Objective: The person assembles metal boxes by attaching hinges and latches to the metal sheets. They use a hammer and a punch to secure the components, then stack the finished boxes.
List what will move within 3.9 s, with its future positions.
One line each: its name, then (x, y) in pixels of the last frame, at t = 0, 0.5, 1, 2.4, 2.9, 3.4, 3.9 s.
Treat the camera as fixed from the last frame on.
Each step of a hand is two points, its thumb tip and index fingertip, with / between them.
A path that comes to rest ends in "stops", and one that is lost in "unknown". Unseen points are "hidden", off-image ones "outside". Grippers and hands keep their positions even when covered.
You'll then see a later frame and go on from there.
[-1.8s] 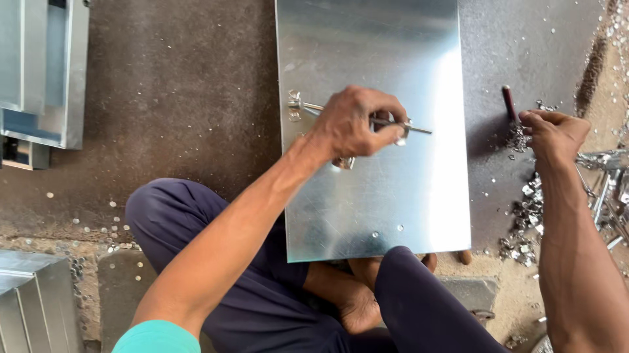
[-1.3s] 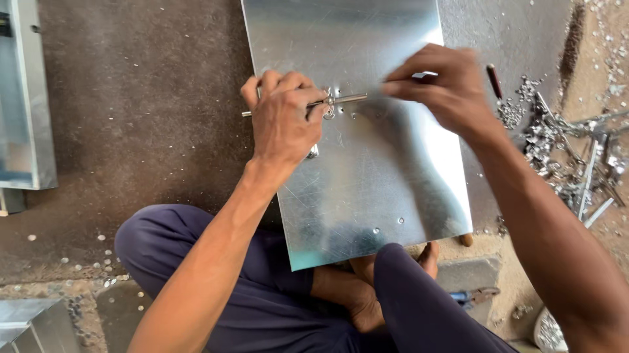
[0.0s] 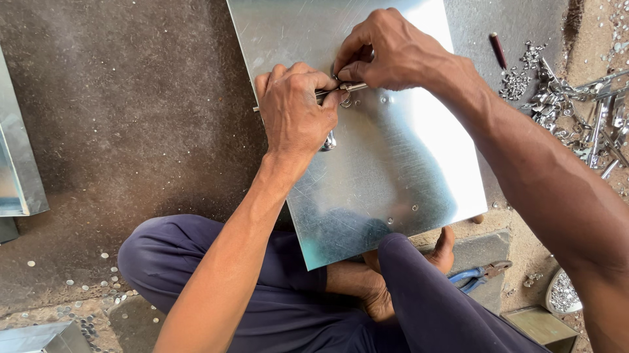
right hand: (353, 72)/(345, 65) (343, 74)/(337, 69) (377, 84)/(382, 74) (370, 89)/(379, 75) (398, 91)/(396, 86) (353, 101)/(358, 97) (357, 97)/(359, 95)

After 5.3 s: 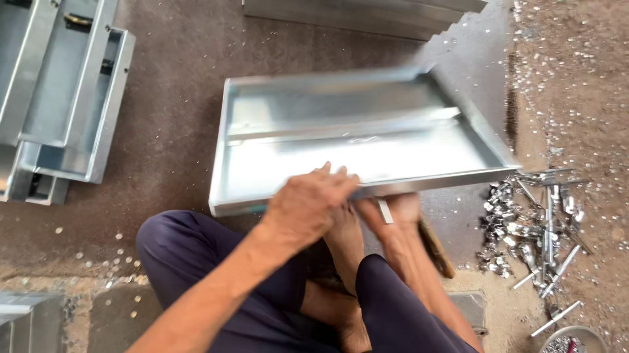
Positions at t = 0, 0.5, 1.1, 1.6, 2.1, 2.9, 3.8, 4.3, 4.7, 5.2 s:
shiny galvanized metal tray panel: (349, 137) (346, 143) (307, 92) (338, 100) (318, 105) (323, 104) (356, 103) (358, 97) (360, 97) (366, 90)
steel latch bolt with bracket: (383, 208) (378, 209) (333, 145) (349, 188) (346, 183) (345, 181) (375, 186) (380, 164) stops
wooden-handled hammer: (432, 245) (432, 245) (432, 245) (427, 197) (430, 176) (434, 181) (456, 107) (458, 105) (394, 137) (451, 199)
left hand: (332, 191)/(351, 179) (330, 172)/(340, 168) (286, 102)/(310, 91) (308, 149)/(323, 143) (315, 148)/(329, 144) (314, 140)/(326, 137) (336, 157)/(349, 154) (348, 164)/(341, 145) (336, 157)/(378, 130) (338, 152)/(380, 127)
right hand: (402, 167)/(376, 161) (391, 166)/(370, 161) (334, 168)/(360, 138) (425, 217)/(450, 206) (436, 232)/(434, 220) (432, 187)/(418, 197) (427, 169)/(438, 164) (425, 160)/(440, 157) (407, 181)/(401, 190) (448, 191)/(425, 197)

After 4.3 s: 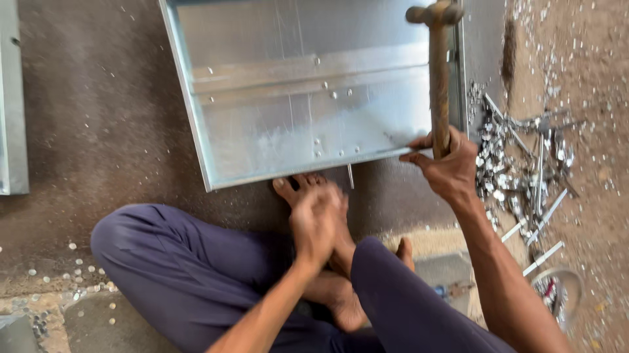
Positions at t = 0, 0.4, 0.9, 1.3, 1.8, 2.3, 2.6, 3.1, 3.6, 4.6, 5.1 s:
shiny galvanized metal tray panel: (316, 74) (320, 74) (325, 65) (316, 70) (298, 61) hidden outside outside outside hidden hidden
wooden-handled hammer: (439, 78) (367, 133) (447, 204) (378, 137) (397, 191) hidden hidden hidden hidden (393, 147) (393, 147)
rectangular steel anvil block: hidden hidden hidden hidden hidden (322, 152) (322, 152) (322, 152) (322, 152) (322, 152) (307, 118)
left hand: (316, 163)/(303, 139) (301, 151)/(345, 114) (301, 144)/(348, 110) (307, 151)/(344, 111) (329, 128)/(347, 80) outside outside outside outside (382, 191)/(382, 186) (278, 22)/(273, 15)
right hand: (403, 144)/(420, 139) (386, 176)/(379, 184) (434, 186)/(407, 191) (404, 171)/(398, 195) (424, 203)/(437, 193) (335, 145)/(328, 128) outside outside outside outside (379, 85)/(393, 58)

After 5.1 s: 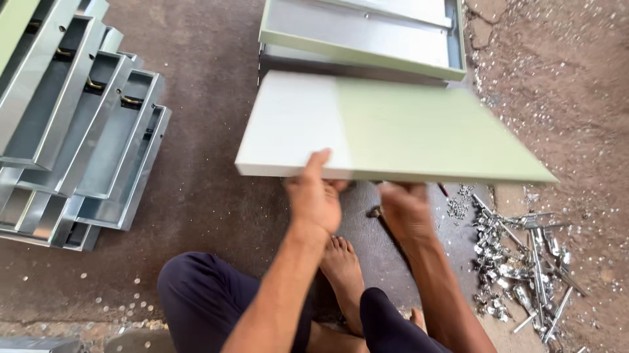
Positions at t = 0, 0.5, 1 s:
green and white metal tray panel: (378, 127) (340, 162) (352, 171)
left hand: (322, 154)/(320, 150) (290, 160)/(289, 155) (313, 227)/(306, 206)
right hand: (384, 193)/(392, 177) (341, 225)/(335, 183) (419, 228)/(417, 230)

